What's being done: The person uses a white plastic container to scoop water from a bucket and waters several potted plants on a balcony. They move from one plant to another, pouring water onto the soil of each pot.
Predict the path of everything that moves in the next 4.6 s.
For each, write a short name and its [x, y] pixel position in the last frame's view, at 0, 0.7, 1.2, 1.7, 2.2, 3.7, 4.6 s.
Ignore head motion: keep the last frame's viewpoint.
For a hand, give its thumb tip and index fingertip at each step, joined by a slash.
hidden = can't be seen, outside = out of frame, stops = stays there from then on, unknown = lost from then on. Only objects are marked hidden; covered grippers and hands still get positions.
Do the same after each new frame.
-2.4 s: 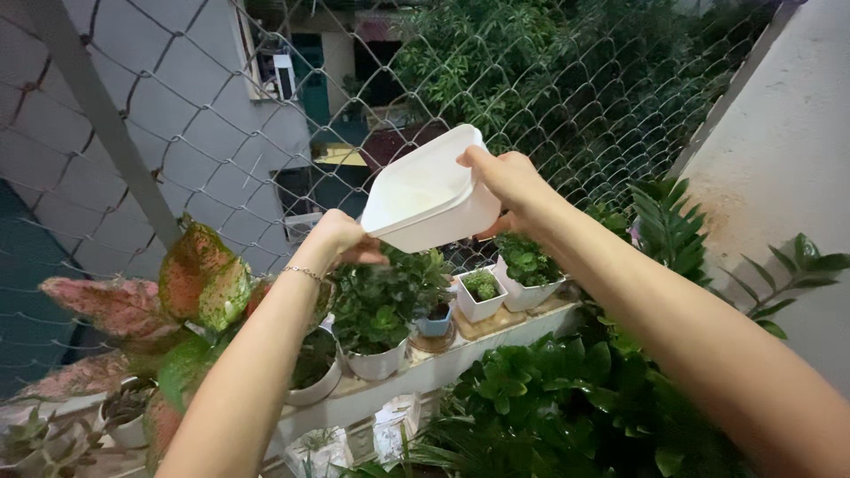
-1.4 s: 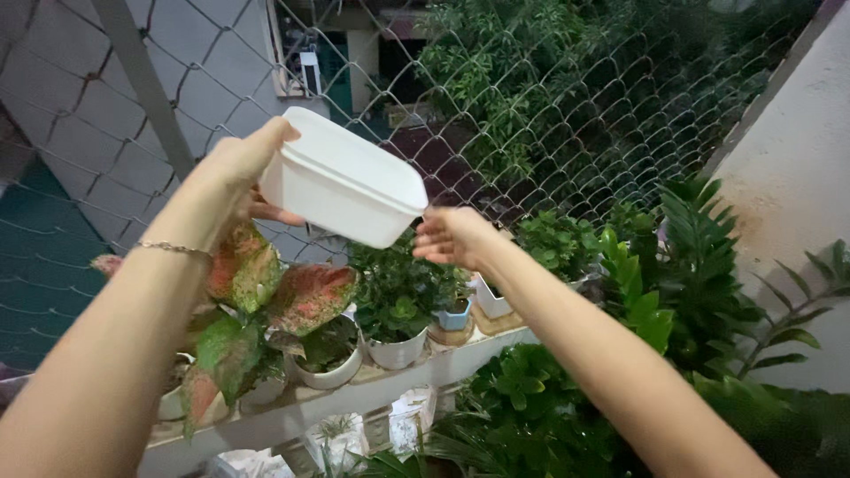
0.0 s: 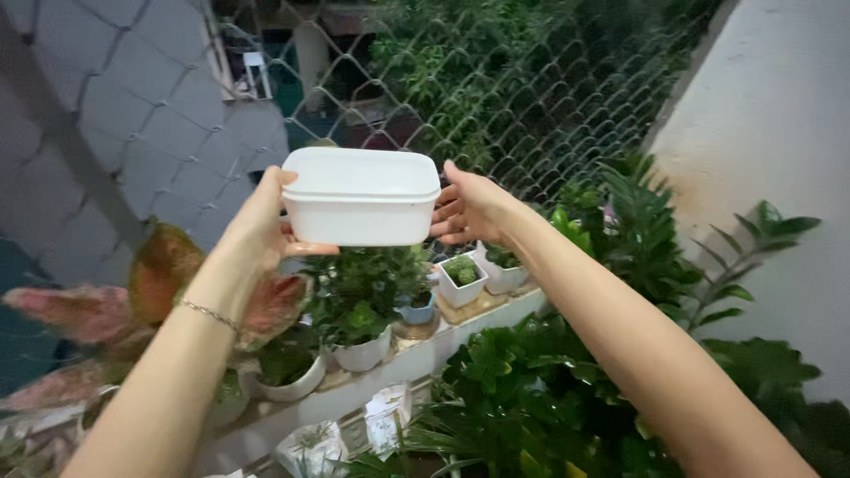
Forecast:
white plastic container: [361, 198] [454, 176] [425, 172] [474, 187] [521, 206] [303, 186] [326, 182]
left hand: [293, 174]/[309, 186] [364, 234]/[367, 240] [367, 236]/[364, 232] [360, 223]/[355, 220] [374, 235]/[373, 234] [287, 261]/[295, 263] [284, 295]/[289, 290]
right hand: [447, 164]/[430, 205] [495, 147]/[496, 163] [461, 137]/[491, 143] [533, 156]/[514, 175] [578, 183]/[559, 199] [317, 177]/[374, 152] [329, 173]/[388, 154]

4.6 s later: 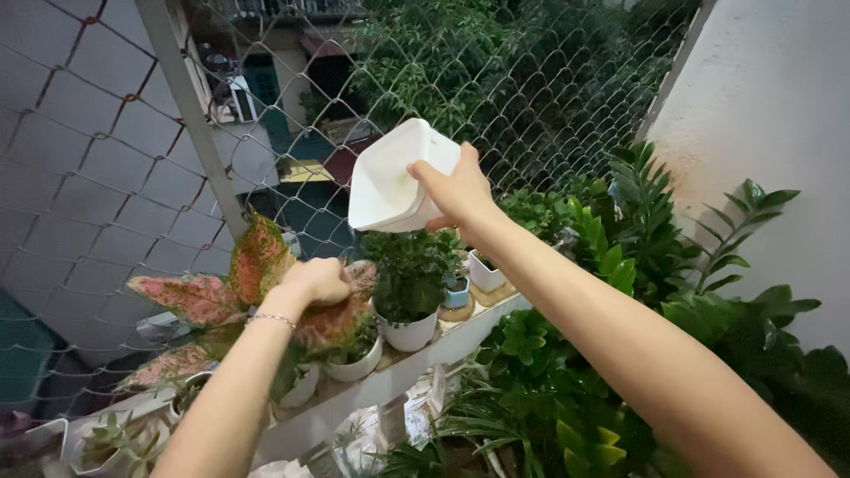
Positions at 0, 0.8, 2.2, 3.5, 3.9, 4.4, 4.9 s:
white plastic container: [402, 178] [409, 190] [393, 193] [344, 180] [300, 200] [328, 198] [467, 219]
left hand: [347, 292]/[349, 288] [374, 324]/[354, 290] [288, 351]/[309, 351] [280, 285]/[281, 289] [296, 292]/[292, 292] [311, 273]/[314, 261] [355, 274]/[372, 221]
right hand: [412, 168]/[452, 151] [434, 168]/[433, 179] [419, 168]/[427, 179] [355, 166]/[388, 158] [290, 211]/[351, 153] [335, 224]/[388, 151] [517, 211]/[506, 210]

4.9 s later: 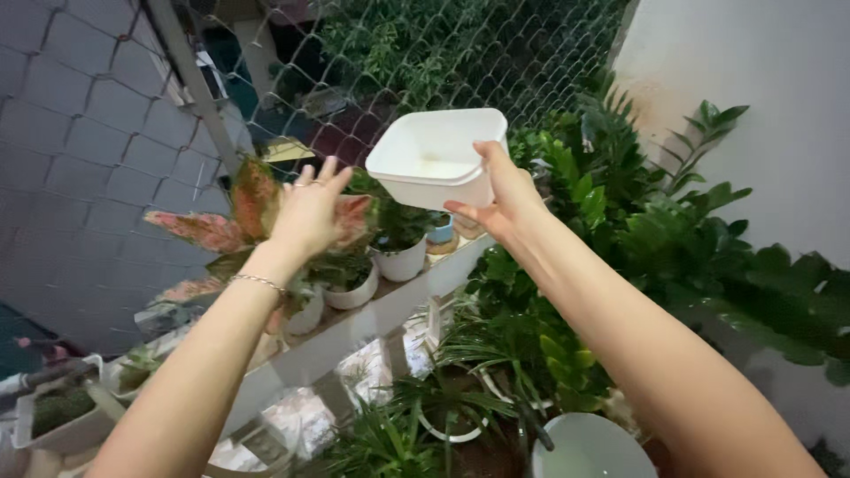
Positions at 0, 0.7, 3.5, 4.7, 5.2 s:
white plastic container: [437, 159] [642, 373] [560, 339] [372, 178] [371, 170]
left hand: [337, 222]/[349, 170] [570, 403]/[570, 354] [436, 330]/[430, 326] [319, 231]/[318, 236] [319, 253]/[317, 252]
right hand: [481, 146]/[473, 151] [684, 376]/[671, 379] [611, 347]/[586, 335] [403, 164]/[398, 173] [394, 154]/[395, 165]

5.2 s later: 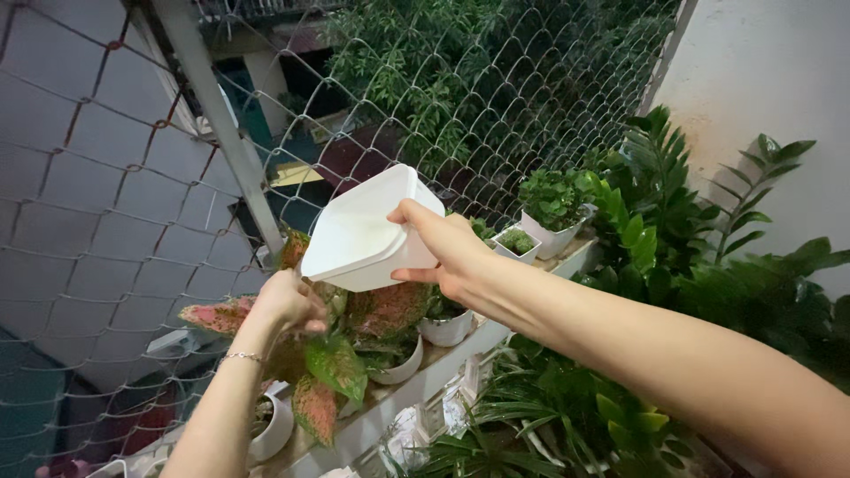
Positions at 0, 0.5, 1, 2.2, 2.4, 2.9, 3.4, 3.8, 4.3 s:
white plastic container: [372, 231] [368, 241] [297, 266] [264, 278] [260, 277] [263, 278] [242, 282] [181, 295] [163, 319]
left hand: [322, 313]/[320, 311] [316, 295]/[315, 291] [250, 320]/[258, 314] [259, 317]/[264, 314] [254, 328]/[260, 326] [255, 321]/[259, 319] [239, 322]/[249, 320] [204, 339]/[202, 343] [184, 357]/[190, 356]
right hand: [396, 214]/[400, 221] [420, 222]/[419, 223] [347, 239]/[337, 241] [278, 266]/[293, 259] [275, 267]/[292, 261] [273, 272]/[291, 264] [261, 269]/[284, 257] [197, 281]/[224, 261] [165, 312]/[197, 298]

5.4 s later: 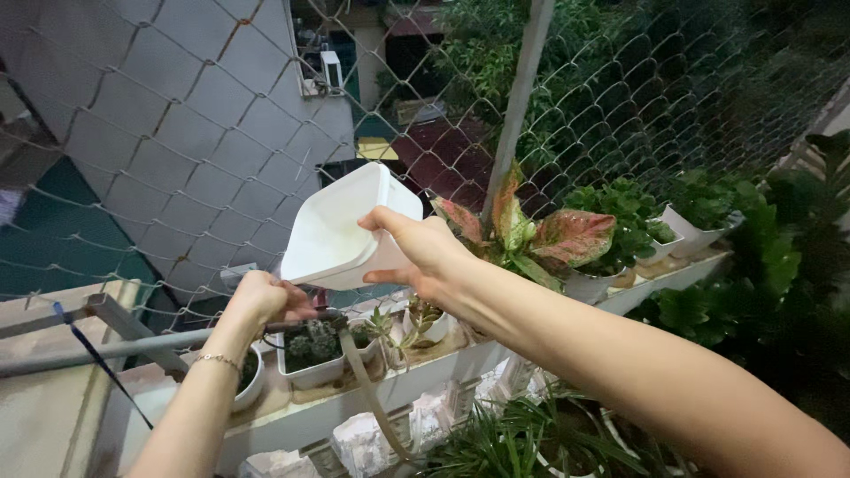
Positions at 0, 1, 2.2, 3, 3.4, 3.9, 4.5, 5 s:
white plastic container: [351, 228] [307, 234] [270, 292] outside outside outside outside outside
left hand: [294, 297]/[303, 299] [259, 313]/[259, 317] [173, 361]/[199, 360] outside outside outside outside outside
right hand: [368, 222]/[371, 220] [315, 224]/[323, 228] [311, 245]/[304, 253] outside outside outside outside outside

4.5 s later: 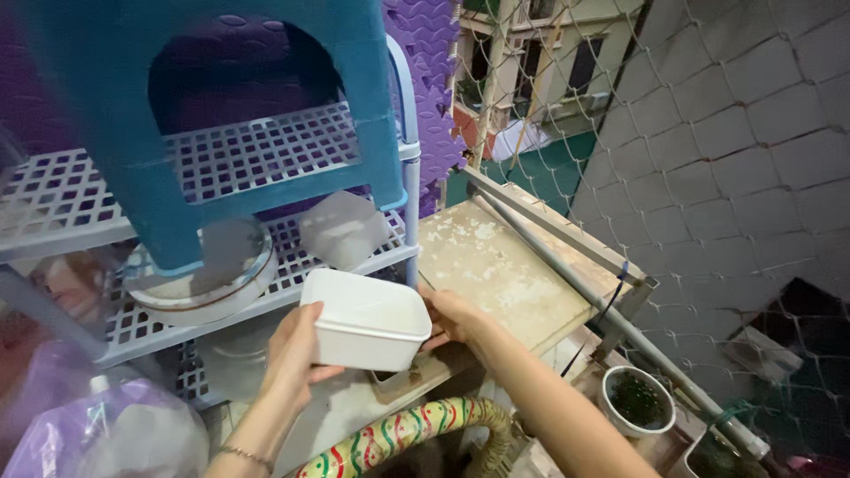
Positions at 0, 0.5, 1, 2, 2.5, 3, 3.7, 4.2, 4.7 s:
white plastic container: [364, 320] [416, 269] [411, 235] [567, 236] outside hidden hidden hidden hidden
left hand: [318, 304]/[313, 307] [351, 304]/[369, 314] [378, 289]/[382, 290] [501, 256]/[512, 236] [778, 398]/[787, 408] outside unknown
right hand: [421, 287]/[409, 313] [443, 234]/[452, 248] [416, 199]/[454, 203] [664, 214]/[626, 240] outside unknown

